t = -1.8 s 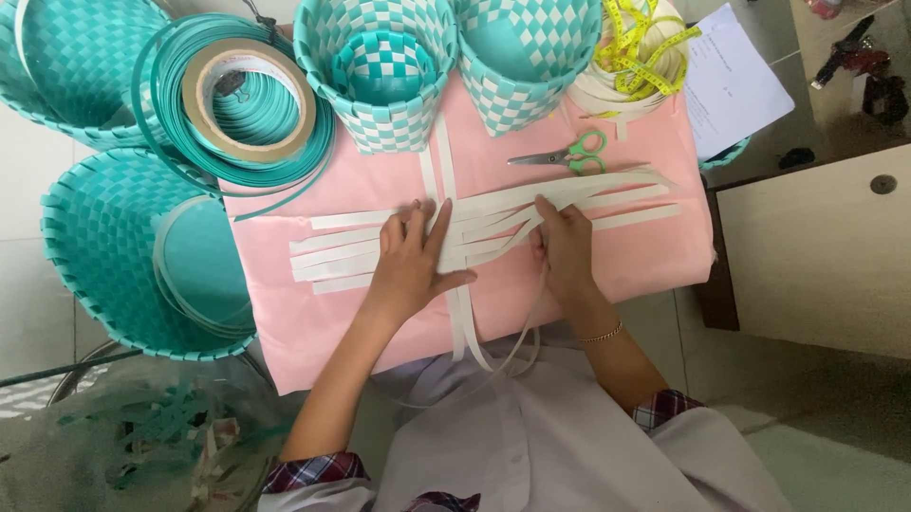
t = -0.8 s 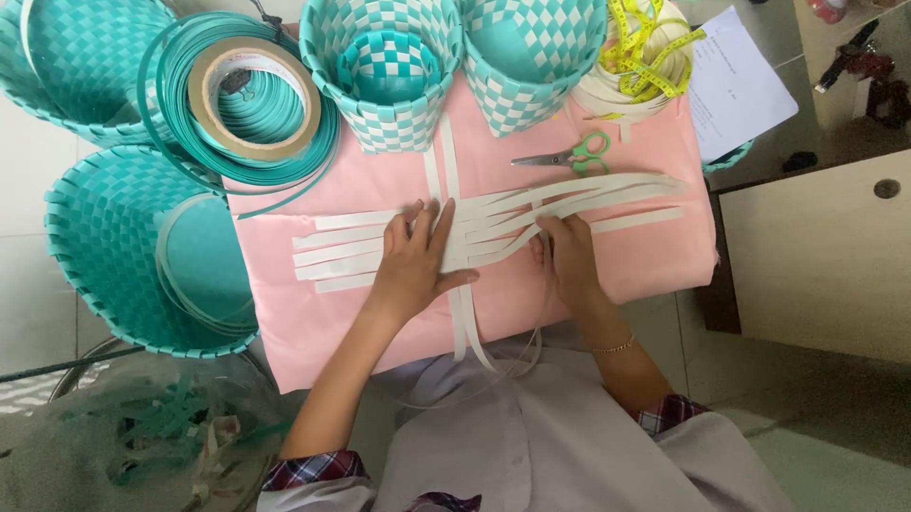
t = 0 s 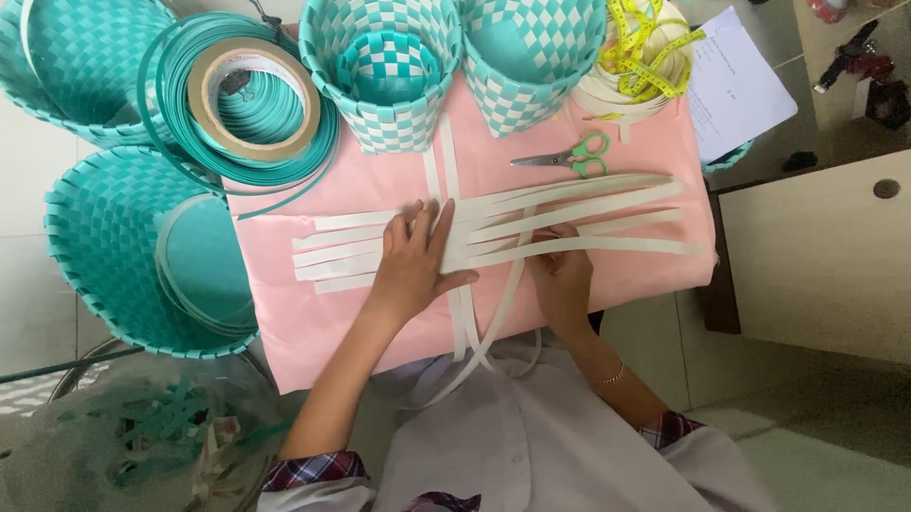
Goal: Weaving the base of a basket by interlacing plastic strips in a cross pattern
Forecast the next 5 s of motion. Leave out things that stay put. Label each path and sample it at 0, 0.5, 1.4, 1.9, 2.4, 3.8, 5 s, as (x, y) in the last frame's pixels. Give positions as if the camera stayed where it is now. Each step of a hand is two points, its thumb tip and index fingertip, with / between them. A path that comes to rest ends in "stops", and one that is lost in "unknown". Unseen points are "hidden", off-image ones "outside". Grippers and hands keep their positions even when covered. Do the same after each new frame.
white plastic strip: (508, 294) (504, 294) (486, 288) (488, 289) (505, 278) (494, 295) (474, 281)
left hand: (479, 278)/(450, 204) (481, 278)/(451, 204) (480, 277)/(451, 202) (482, 278)/(453, 204) (482, 278)/(451, 202) (482, 278)/(453, 203) (464, 250)/(460, 208)
right hand: (525, 246)/(540, 222) (524, 257)/(557, 221) (514, 234)/(510, 223) (484, 302)/(497, 288) (494, 282)/(500, 284) (494, 275)/(489, 289) (477, 234)/(480, 196)

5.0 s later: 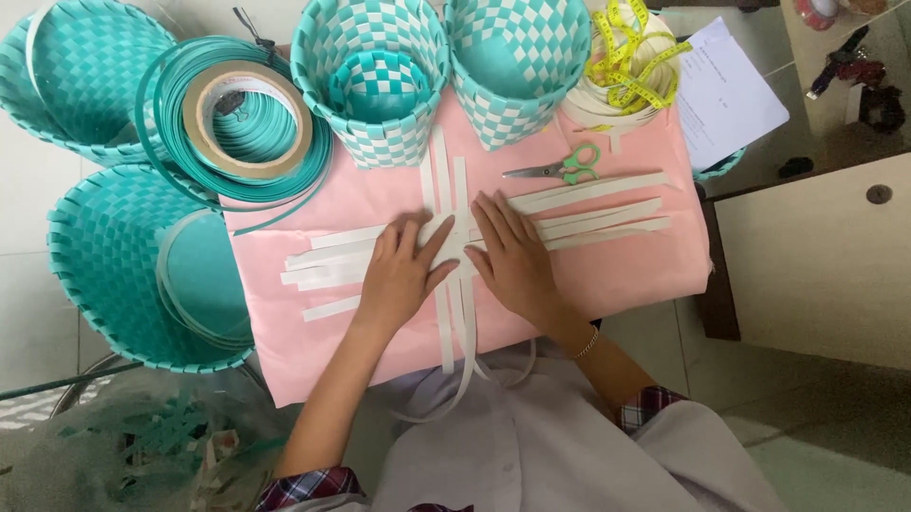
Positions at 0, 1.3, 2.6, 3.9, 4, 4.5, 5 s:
left hand: (457, 261)/(451, 220) (462, 261)/(452, 218) (451, 286)/(451, 227) (459, 281)/(454, 231) (458, 281)/(453, 231) (460, 279)/(454, 223) (453, 273)/(444, 207)
right hand: (469, 246)/(471, 208) (476, 241)/(463, 213) (475, 290)/(464, 221) (472, 286)/(464, 221) (471, 281)/(461, 217) stops

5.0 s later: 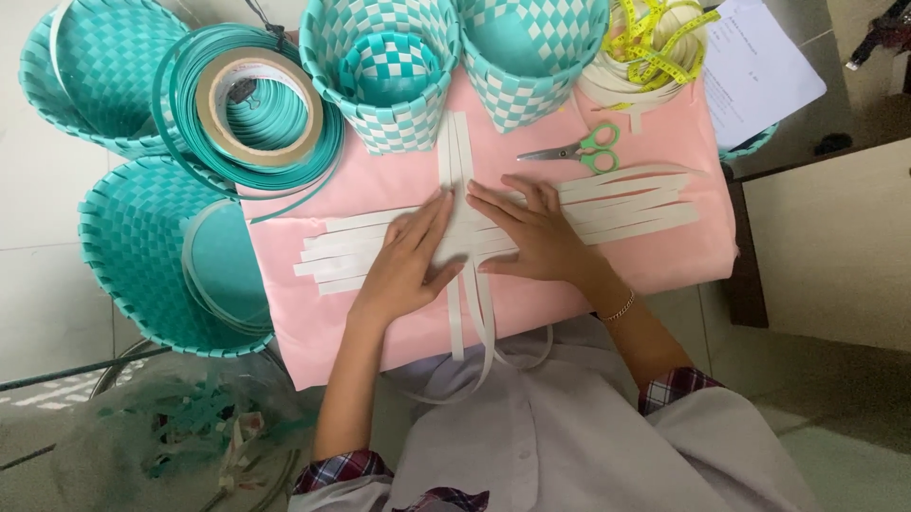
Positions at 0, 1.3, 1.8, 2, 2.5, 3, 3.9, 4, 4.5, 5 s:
white plastic strip: (481, 277) (500, 276) stops
bunch of curled white strips: (188, 273) (188, 273) (188, 273) (188, 273) (188, 273) (188, 273) (188, 273) (188, 273) (188, 273) (163, 261)
woven cross of white strips: (464, 233) (481, 233) stops
left hand: (464, 260)/(453, 193) (487, 265)/(473, 204) (489, 264)/(480, 203) (491, 266)/(479, 203) (491, 264)/(482, 202) (490, 265)/(479, 202) (487, 266)/(470, 187) (478, 257)/(464, 188) (197, 266)/(187, 258) (229, 301)/(195, 290)
right hand: (478, 269)/(470, 200) (499, 265)/(491, 197) (499, 262)/(491, 196) (497, 263)/(490, 196) (500, 264)/(500, 195) (494, 263)/(493, 196) (493, 264)/(472, 227) stops

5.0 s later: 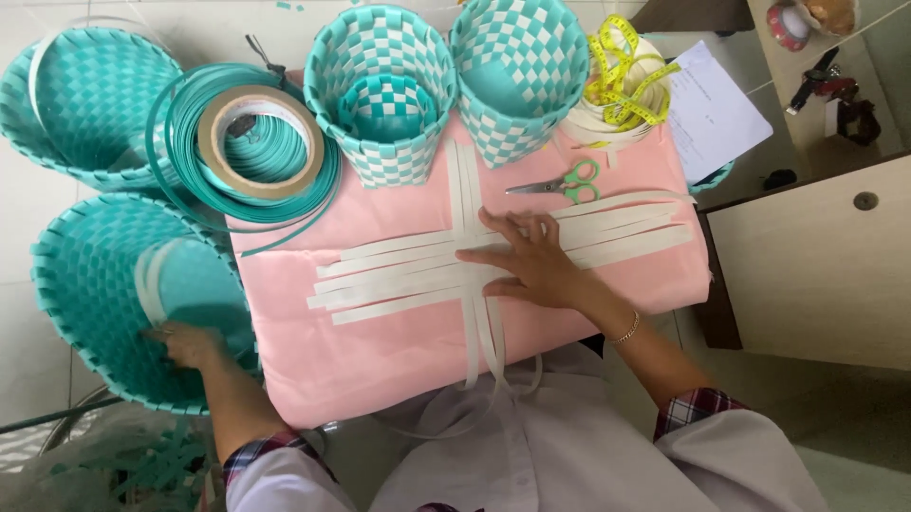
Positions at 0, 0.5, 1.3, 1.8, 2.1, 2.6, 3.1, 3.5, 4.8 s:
white plastic strip: hidden hidden outside (190, 299) (163, 307) (120, 311) (284, 343) (531, 340) hidden
bunch of curled white strips: (149, 292) (167, 288) (7, 212) (201, 289) (189, 295) (216, 286) stops
left hand: (206, 336)/(168, 325) (195, 345)/(188, 343) outside (207, 321)/(211, 333) (182, 329)/(154, 347) (119, 342)/(122, 353) (331, 447)/(280, 403) (545, 399)/(554, 329) (502, 228)/(576, 205)
right hand: (482, 293)/(463, 257) (485, 289)/(463, 253) (485, 285)/(464, 254) (484, 286)/(465, 254) (487, 283)/(465, 252) (489, 284)/(468, 251) (498, 281)/(483, 238) (699, 294)/(614, 273) unknown

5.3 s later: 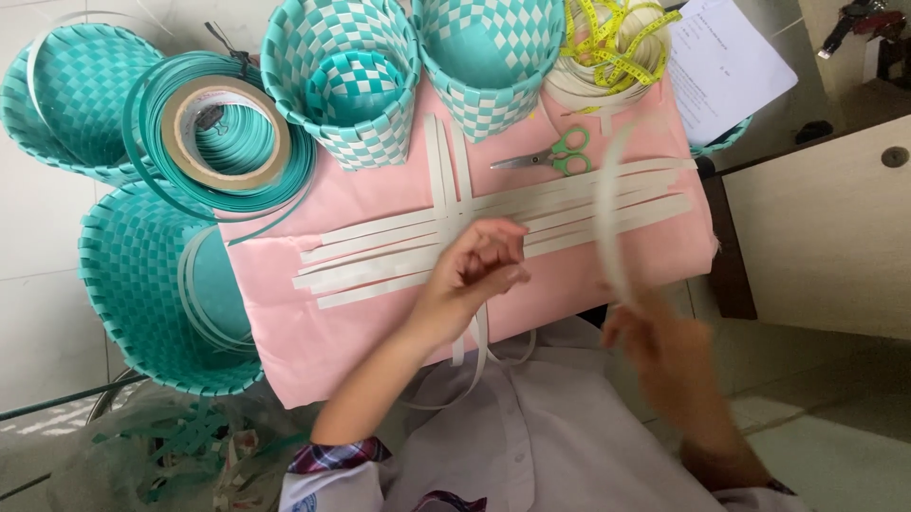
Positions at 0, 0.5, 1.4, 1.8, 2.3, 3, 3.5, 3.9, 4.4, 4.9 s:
white plastic strip: (609, 242) (551, 307) (553, 313) (546, 320) (547, 315) (528, 284) (604, 320) (598, 318) (512, 251) (596, 317)
left hand: (516, 267)/(523, 236) (574, 324)/(575, 332) (471, 253)/(469, 209) (477, 256)/(472, 213) (464, 254)/(472, 215) stops
right hand: (635, 313)/(607, 280) (599, 294)/(560, 317) (559, 289)/(531, 290) (549, 303)/(528, 321) (545, 306)/(527, 316) (529, 267)/(517, 249) (519, 266)/(516, 254) (512, 260)/(519, 241) (509, 259)/(514, 234) (499, 258)/(502, 240)

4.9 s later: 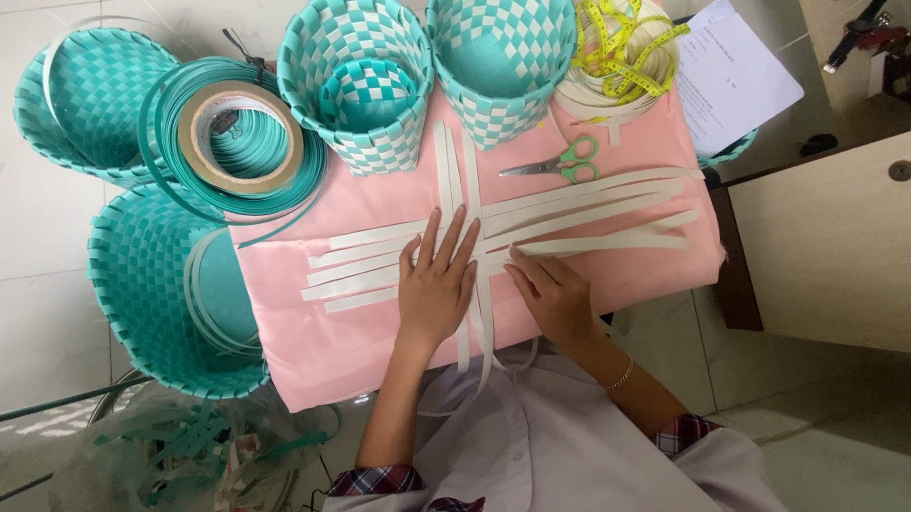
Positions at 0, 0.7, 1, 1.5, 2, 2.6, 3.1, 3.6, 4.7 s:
white plastic strip: (604, 327) hidden hidden hidden (530, 235) (540, 232) (539, 230) (548, 232) (574, 225)
right hand: (507, 267)/(510, 249) (515, 254)/(516, 240) (515, 253)/(517, 242) (515, 256)/(518, 242) (516, 253)/(517, 230) (518, 261)/(515, 235) (528, 256)/(519, 236) (524, 246)/(521, 237) (537, 253)/(536, 230)

